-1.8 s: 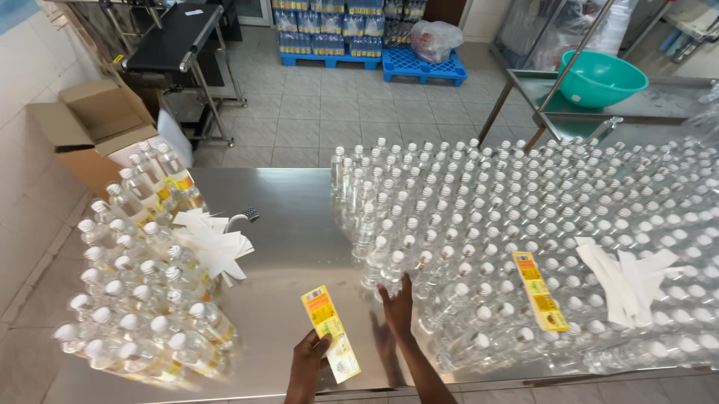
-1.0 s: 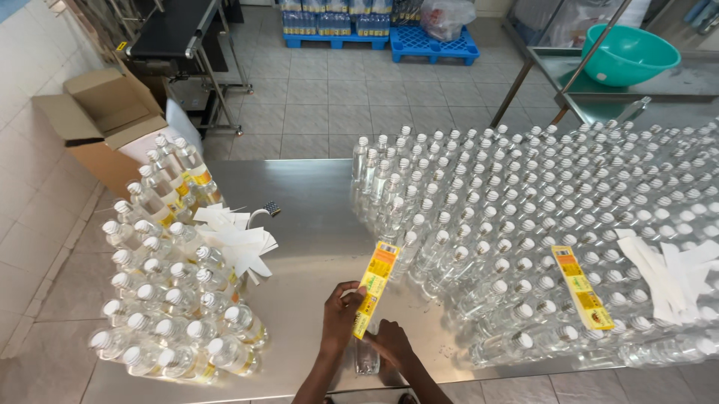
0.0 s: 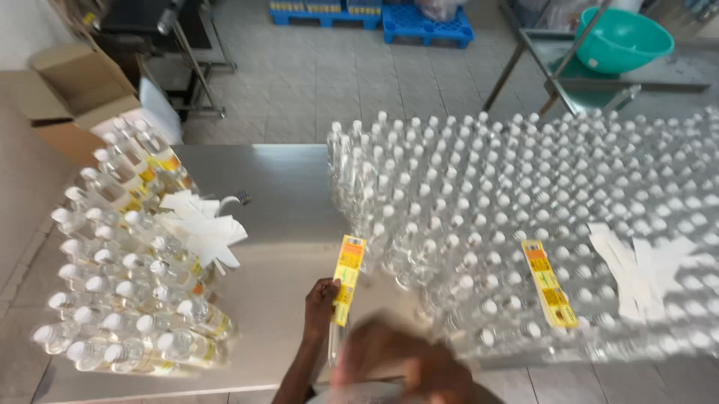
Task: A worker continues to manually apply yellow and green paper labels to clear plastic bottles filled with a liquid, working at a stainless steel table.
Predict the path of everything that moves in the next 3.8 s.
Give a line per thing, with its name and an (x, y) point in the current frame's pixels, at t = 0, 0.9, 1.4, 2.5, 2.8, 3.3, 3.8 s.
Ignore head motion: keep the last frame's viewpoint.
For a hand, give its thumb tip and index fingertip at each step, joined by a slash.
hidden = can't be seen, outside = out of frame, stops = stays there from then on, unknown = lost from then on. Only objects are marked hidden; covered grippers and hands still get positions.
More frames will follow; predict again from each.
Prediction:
clear plastic bottle with white cap: (336, 340) hidden hidden (309, 322) (331, 324) (364, 350) (364, 350)
yellow and green label: (347, 281) (384, 287) (381, 296) (379, 276) (378, 273) (385, 265) (364, 310)
white label backing strip: hidden (384, 287) (381, 296) (379, 276) (378, 273) (385, 265) (364, 310)
left hand: (340, 291)/(342, 295) (366, 295)/(366, 288) (370, 298)/(368, 284) (328, 336)/(291, 309) (349, 334)/(311, 311) (326, 285)/(337, 269) (363, 286)/(362, 272)

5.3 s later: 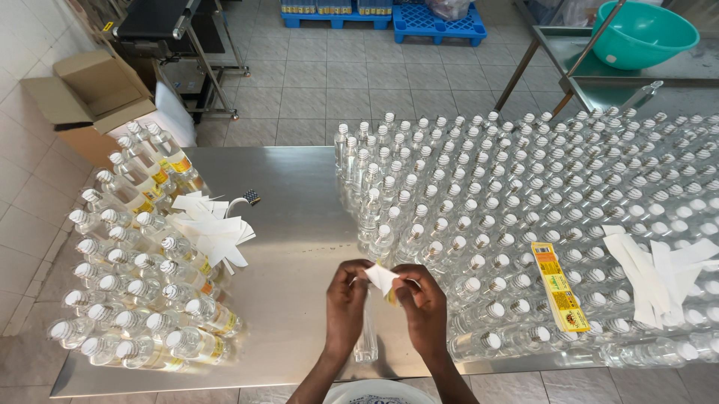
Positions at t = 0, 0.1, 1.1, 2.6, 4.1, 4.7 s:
yellow and green label: (383, 281) (385, 267) (384, 292) (370, 299) (343, 282) (362, 301)
white label backing strip: (381, 277) (385, 267) (384, 292) (395, 297) (478, 334) (409, 308)
left hand: (364, 281)/(372, 278) (347, 279)/(354, 280) (373, 285)/(379, 288) (355, 285)/(363, 276) (309, 294)/(303, 295) (333, 315)/(329, 321)
right hand: (399, 288)/(398, 284) (423, 276)/(422, 275) (393, 287)/(390, 281) (444, 349)/(418, 274) (522, 301)/(508, 302) (388, 316)/(389, 315)

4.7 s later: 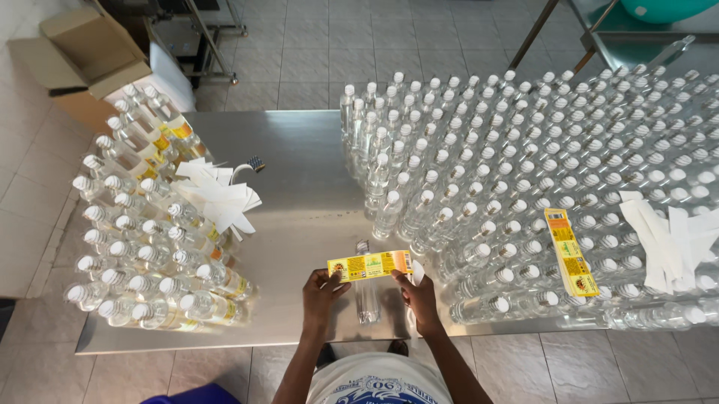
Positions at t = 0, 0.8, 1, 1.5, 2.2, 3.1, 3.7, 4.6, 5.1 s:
clear plastic bottle with white cap: (366, 287) (366, 287) (366, 287) (366, 287) (350, 285) (337, 279) (234, 328) (218, 278) (218, 278)
yellow and green label: (370, 266) (372, 297) (371, 297) (372, 299) (357, 289) (341, 298) (255, 335) (231, 286) (231, 286)
white label backing strip: (417, 273) (412, 307) (410, 307) (406, 309) (379, 284) (363, 292) (339, 288) (318, 224) (234, 214)
left hand: (341, 279)/(337, 285) (352, 301)/(345, 306) (351, 300)/(345, 304) (355, 304)/(347, 307) (350, 298)/(342, 297) (355, 309)/(333, 281) (280, 324)/(240, 323) (283, 305)/(278, 297) (275, 284)/(268, 267)
right hand: (395, 280)/(397, 280) (393, 303)/(396, 307) (394, 303)/(394, 308) (389, 309)/(386, 313) (362, 285)/(368, 291) (346, 314)/(345, 294) (330, 301)/(329, 293) (325, 216)/(329, 209) (250, 221)/(251, 223)

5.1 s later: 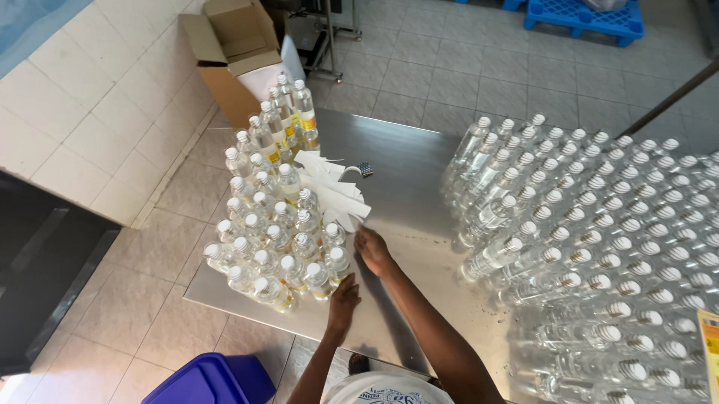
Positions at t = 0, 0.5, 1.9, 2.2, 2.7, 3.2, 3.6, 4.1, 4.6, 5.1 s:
clear plastic bottle with white cap: (491, 258) (491, 258) (491, 258) (491, 258) (472, 287) (442, 353) (552, 379) stops
yellow and green label: hidden hidden (652, 316) (431, 296) (412, 302) (436, 297) (468, 303) (484, 301) (479, 309) (469, 338)
white label backing strip: hidden hidden (652, 316) (431, 296) (412, 302) (436, 297) (468, 303) (484, 301) (479, 309) (469, 338)
left hand: (362, 291)/(357, 271) (383, 304)/(386, 290) (465, 332)/(470, 323) (436, 306)/(437, 309) (413, 306)/(402, 290) (428, 314)/(428, 290) (449, 318)/(444, 291) (457, 308)/(450, 297) (467, 311)/(464, 300) (464, 306)/(462, 291)
right hand: (357, 225)/(356, 226) (597, 365)/(587, 364) (645, 357)/(642, 356) (476, 301)/(477, 298) (451, 287)/(469, 286) (419, 333)/(435, 334) (476, 299)/(471, 297) (505, 319)/(562, 314) (471, 325)/(482, 300) (486, 316)/(485, 303)

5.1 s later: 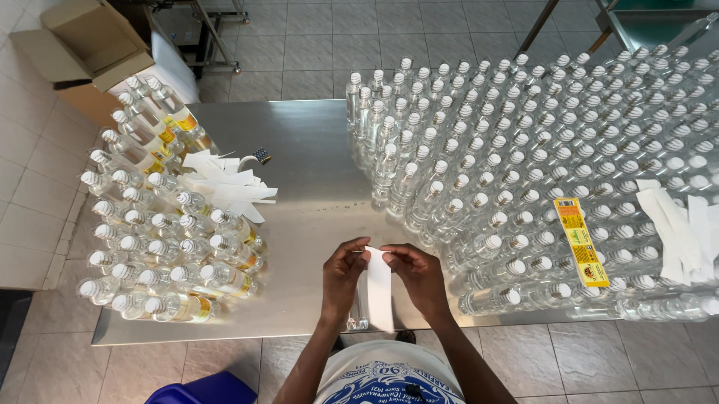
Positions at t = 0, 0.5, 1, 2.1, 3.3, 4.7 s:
yellow and green label: (379, 287) (388, 259) (395, 250) (391, 284) (367, 233) (347, 312)
white label backing strip: (379, 287) (386, 259) (395, 250) (390, 260) (390, 254) (339, 237)
left hand: (369, 260)/(366, 247) (386, 274)/(385, 256) (347, 275)/(350, 271) (378, 261)/(385, 253) (371, 276)/(394, 249) (308, 306)/(311, 305)
right hand: (386, 263)/(385, 251) (393, 268)/(386, 261) (441, 242)/(440, 235) (395, 258)/(388, 251) (392, 264)/(387, 252) (333, 257)/(333, 252)

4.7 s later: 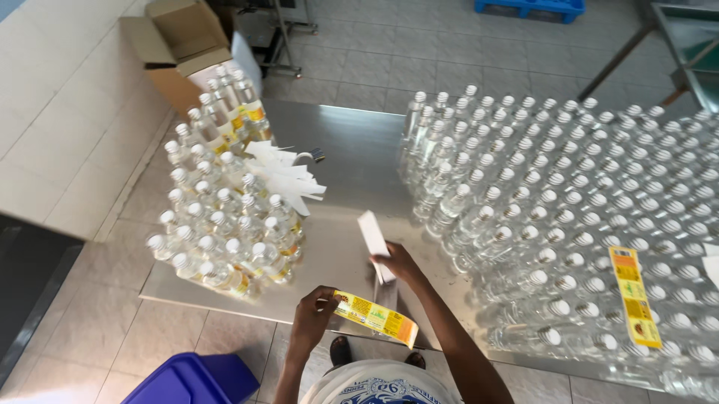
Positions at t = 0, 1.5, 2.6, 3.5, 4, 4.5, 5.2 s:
clear plastic bottle with white cap: (385, 294) (385, 294) (385, 294) (385, 294) (386, 287) (381, 284) (386, 253)
yellow and green label: (375, 318) (386, 315) (386, 310) (386, 312) (380, 307) (379, 300) (377, 287)
white label backing strip: (376, 245) (301, 204) stops
left hand: (339, 304)/(342, 304) (367, 314)/(354, 302) (360, 308)/(353, 293) (365, 306)/(355, 294) (367, 305)/(358, 295) (369, 302)/(358, 291) (366, 302)/(364, 279)
right hand: (370, 262)/(370, 257) (405, 323)/(409, 328) (406, 317)/(407, 323) (405, 315)/(407, 322) (395, 313)/(408, 311) (377, 295)/(393, 290) (380, 299)/(371, 270)

